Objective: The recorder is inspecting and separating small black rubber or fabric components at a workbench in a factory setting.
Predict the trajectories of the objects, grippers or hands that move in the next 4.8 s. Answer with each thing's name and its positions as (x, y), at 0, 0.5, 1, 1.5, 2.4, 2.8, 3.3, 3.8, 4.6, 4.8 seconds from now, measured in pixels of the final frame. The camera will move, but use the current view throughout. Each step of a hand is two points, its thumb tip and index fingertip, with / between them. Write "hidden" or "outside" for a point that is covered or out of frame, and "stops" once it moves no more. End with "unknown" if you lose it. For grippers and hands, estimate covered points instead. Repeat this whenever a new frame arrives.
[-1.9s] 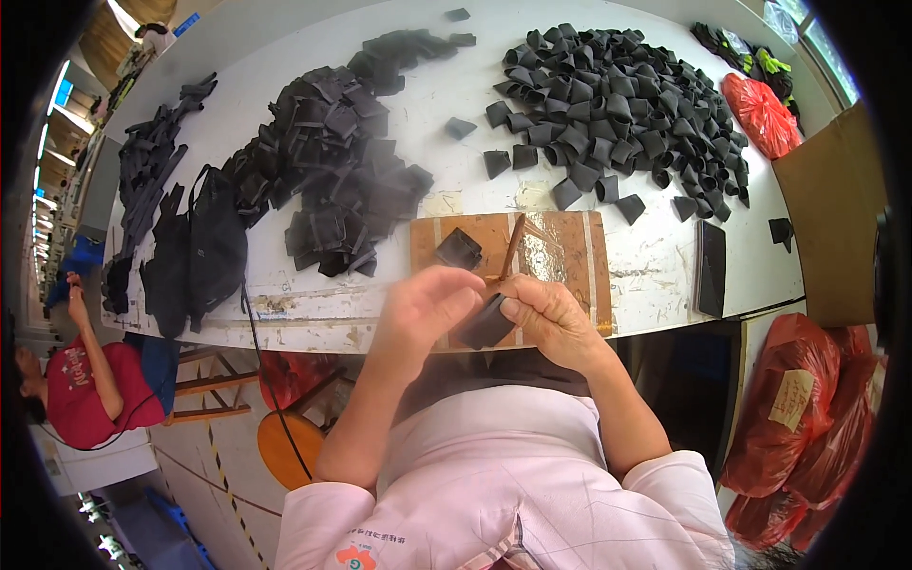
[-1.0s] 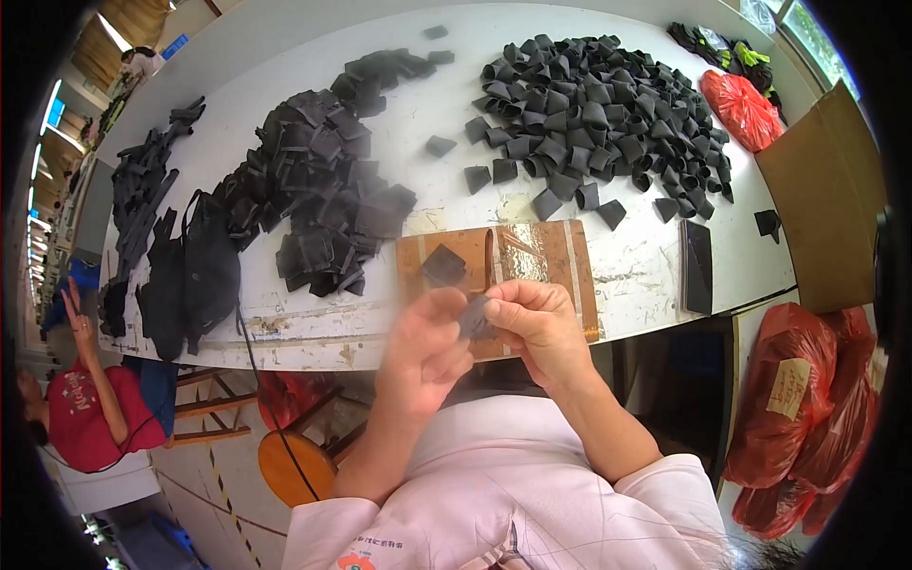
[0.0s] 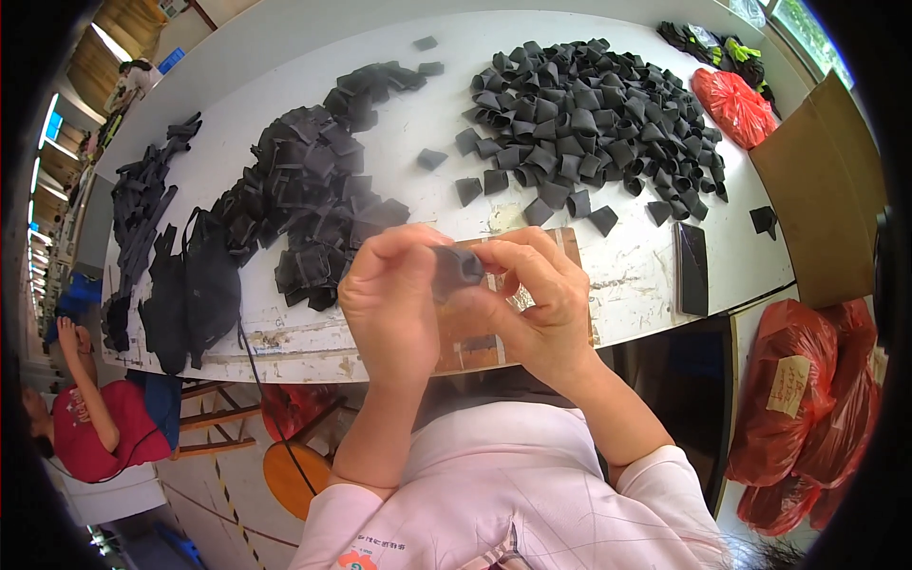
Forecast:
black fabric sleeve piece: hidden hidden (444, 289) (482, 348) (476, 328) (460, 267) (476, 270) (455, 272) hidden hidden
bunch of flat black fabric pieces: (380, 219) (380, 219) (380, 219) (380, 219) (380, 219) (380, 219) (380, 219) (380, 219) (367, 214) (416, 239)
left hand: (434, 255)/(439, 244) (452, 274)/(451, 259) (434, 296)/(425, 288) (457, 332)/(465, 328) (461, 331)/(458, 307) (429, 267)/(449, 236) (463, 263)/(460, 241) (421, 272)/(428, 273) (382, 223)/(382, 219) (413, 267)/(421, 256)
right hand: (466, 292)/(480, 255) (481, 270)/(486, 260) (472, 321)/(482, 318) (484, 313)/(479, 321) (488, 319)/(487, 323) (478, 220)/(484, 265) (466, 292)/(486, 241) (480, 274)/(481, 264) (524, 275)/(521, 284) (524, 279)/(523, 286)

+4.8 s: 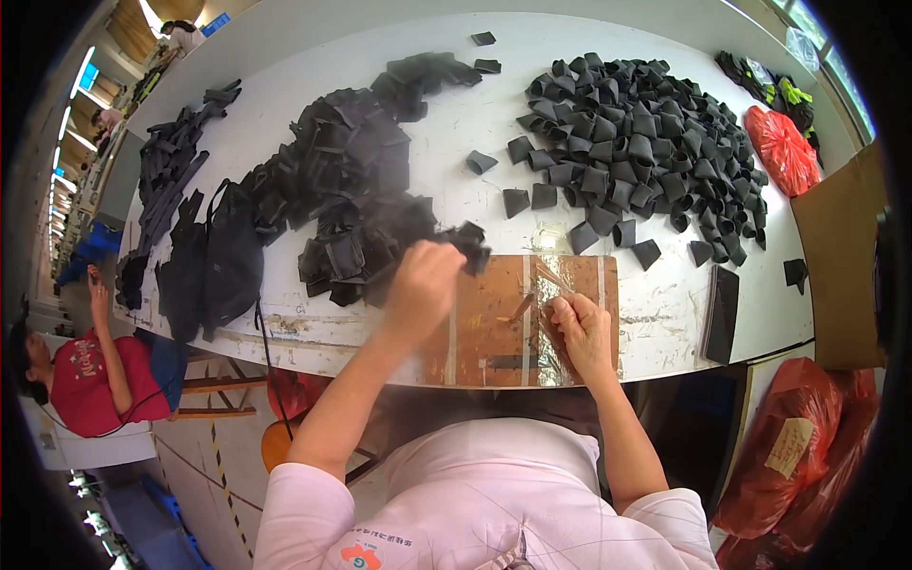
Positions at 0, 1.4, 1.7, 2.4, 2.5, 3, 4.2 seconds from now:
bunch of flat black fabric pieces: (456, 248) (443, 274) stops
black fabric sleeve piece: hidden (481, 313) (500, 328) (533, 333) (527, 305) (526, 311) hidden
left hand: (448, 274)/(457, 264) (460, 303)/(463, 306) (482, 333)/(485, 327) (495, 313)/(505, 293) (490, 293)/(509, 272) (512, 294)/(517, 280) (471, 303)/(462, 302)
right hand: (559, 302)/(556, 308) (489, 344)/(496, 334) (502, 347)/(509, 328) (550, 305)/(540, 336) (550, 273)/(539, 306) (516, 323)/(542, 274) (536, 329)/(524, 341)

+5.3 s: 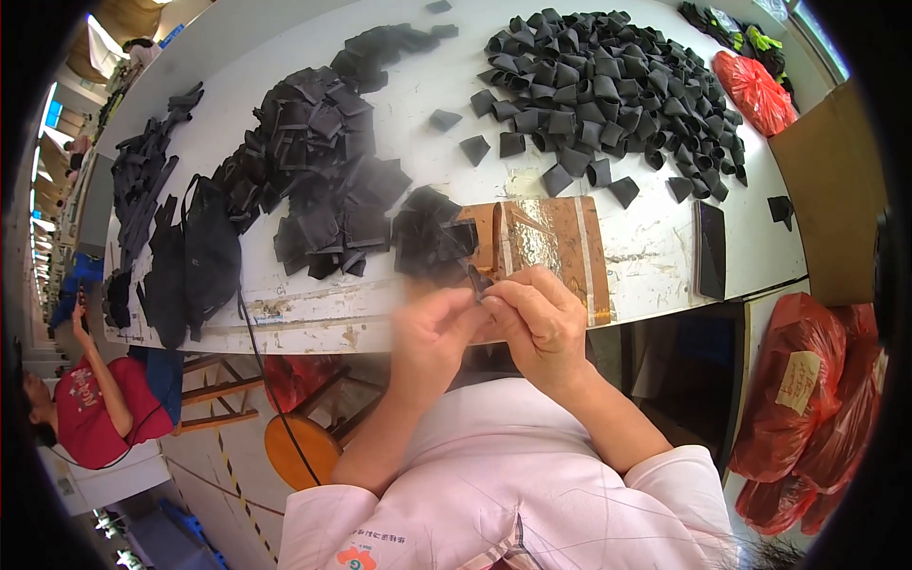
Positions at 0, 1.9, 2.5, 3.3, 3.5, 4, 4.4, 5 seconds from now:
black fabric sleeve piece: (479, 284) (464, 219) (475, 219) hidden hidden hidden hidden hidden
black fabric sleeve piece: hidden hidden hidden (461, 295) (475, 331) (479, 282) (488, 279) (482, 230)
left hand: (486, 303)/(485, 301) (434, 221)/(440, 198) (441, 213)/(439, 192) (435, 312)/(438, 286) (439, 306)/(457, 295) (473, 303)/(472, 302) (476, 291)/(473, 265) (454, 221)/(466, 198)
right hand: (483, 310)/(493, 290) (478, 255)/(498, 217) (532, 190)/(531, 191) (485, 281)/(467, 294) (488, 305)/(489, 318) (483, 305)/(496, 287) (501, 280)/(499, 275) (494, 190)/(500, 232)

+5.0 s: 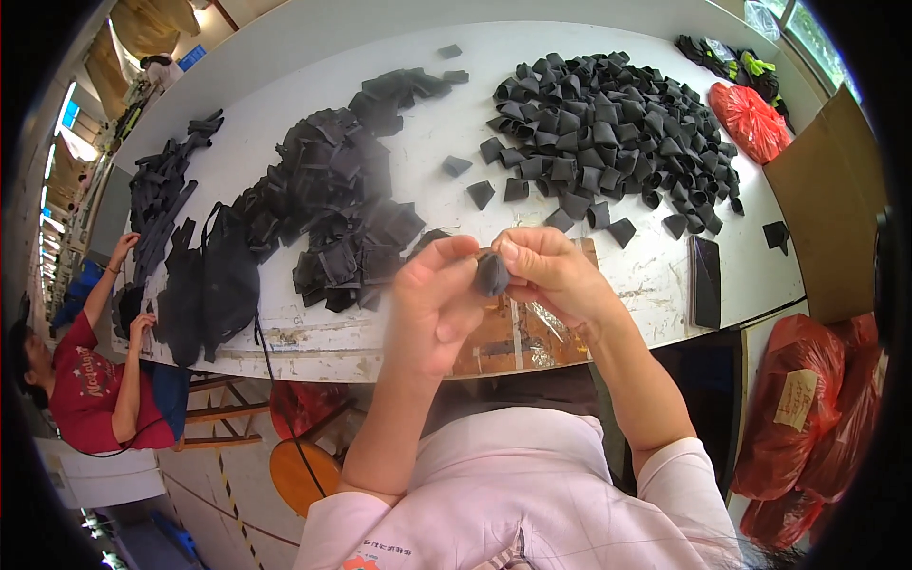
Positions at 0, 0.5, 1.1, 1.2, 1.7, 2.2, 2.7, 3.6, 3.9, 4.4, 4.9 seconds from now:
black fabric sleeve piece: (492, 274) (477, 262) (582, 130) (597, 107) hidden hidden hidden hidden hidden hidden hidden
black fabric sleeve piece: hidden hidden hidden hidden hidden (491, 338) (482, 322) (488, 270) (497, 280) (471, 270) (491, 268)
left hand: (467, 265)/(478, 245) (440, 253)/(455, 250) (445, 230)/(443, 231) (459, 232)/(439, 230) (425, 241)/(428, 249) (444, 340)/(458, 327) (470, 338)/(470, 339) (459, 270)/(470, 244) (471, 255)/(451, 219) (424, 260)/(441, 257) (492, 268)/(493, 264)
right hand: (502, 238)/(507, 275) (493, 289)/(507, 260) (583, 168)/(564, 181) (572, 195)/(556, 204) (498, 318)/(495, 332) (496, 308)/(489, 322) (486, 331)/(499, 320) (506, 218)/(515, 266) (516, 254)/(521, 246) (505, 283)/(514, 263) (511, 286)/(520, 260)

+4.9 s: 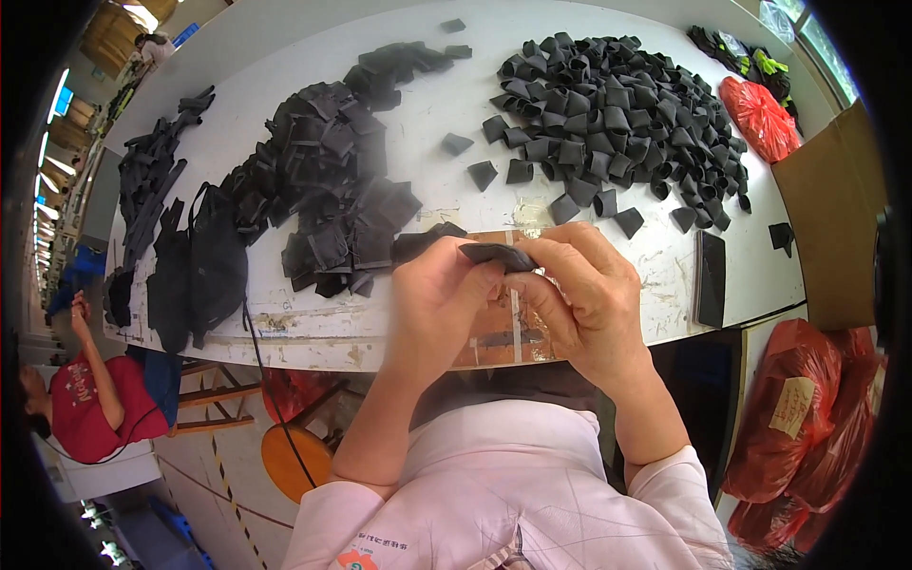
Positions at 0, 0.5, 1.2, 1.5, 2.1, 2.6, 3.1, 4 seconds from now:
black fabric sleeve piece: (497, 256) (517, 250) hidden hidden hidden hidden hidden hidden
black fabric sleeve piece: hidden hidden hidden (417, 243) (451, 279) (492, 297) (501, 297) (484, 262)
left hand: (500, 258)/(501, 254) (483, 250)/(492, 258) (420, 263)/(415, 246) (418, 267)/(419, 268) (431, 276)/(436, 279) (475, 302)/(463, 288) (464, 275)/(484, 254) (438, 263)/(452, 249)
right hand: (519, 279)/(531, 251) (525, 272)/(524, 256) (639, 152)/(601, 164) (552, 285)/(532, 305) (461, 315)/(465, 295) (504, 304)/(504, 300) (527, 257)/(524, 295) (510, 281)/(518, 262)

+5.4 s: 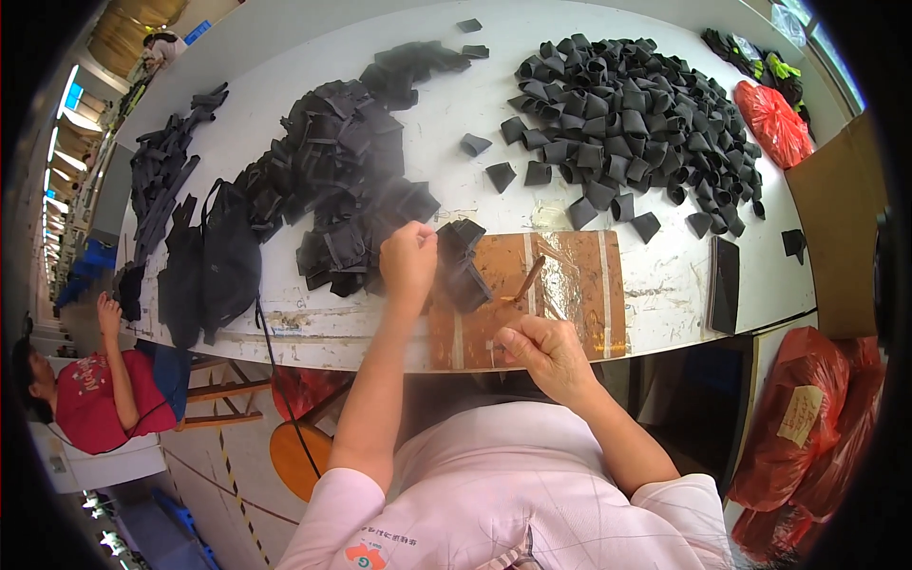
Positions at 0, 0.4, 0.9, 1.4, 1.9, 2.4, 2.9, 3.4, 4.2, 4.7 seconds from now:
black fabric sleeve piece: hidden (506, 318) (514, 323) (521, 325) (523, 275) (532, 273) (516, 267) hidden hidden hidden
left hand: (433, 237)/(426, 236) (486, 309)/(491, 301) (505, 326)/(504, 319) (496, 327)/(494, 309) (481, 263)/(508, 238) (506, 251)/(510, 244) (477, 256)/(479, 255) (479, 242)/(473, 232) (498, 331)/(502, 321) (497, 328)/(499, 321)
right hand: (506, 332)/(505, 341) (505, 304)/(497, 304) (525, 313)/(526, 310) (531, 315)/(528, 316) (551, 223)/(543, 265) (520, 300)/(545, 253) (535, 276)/(547, 263) (544, 308)/(543, 309) (526, 316)/(513, 327) (520, 313)/(505, 323)

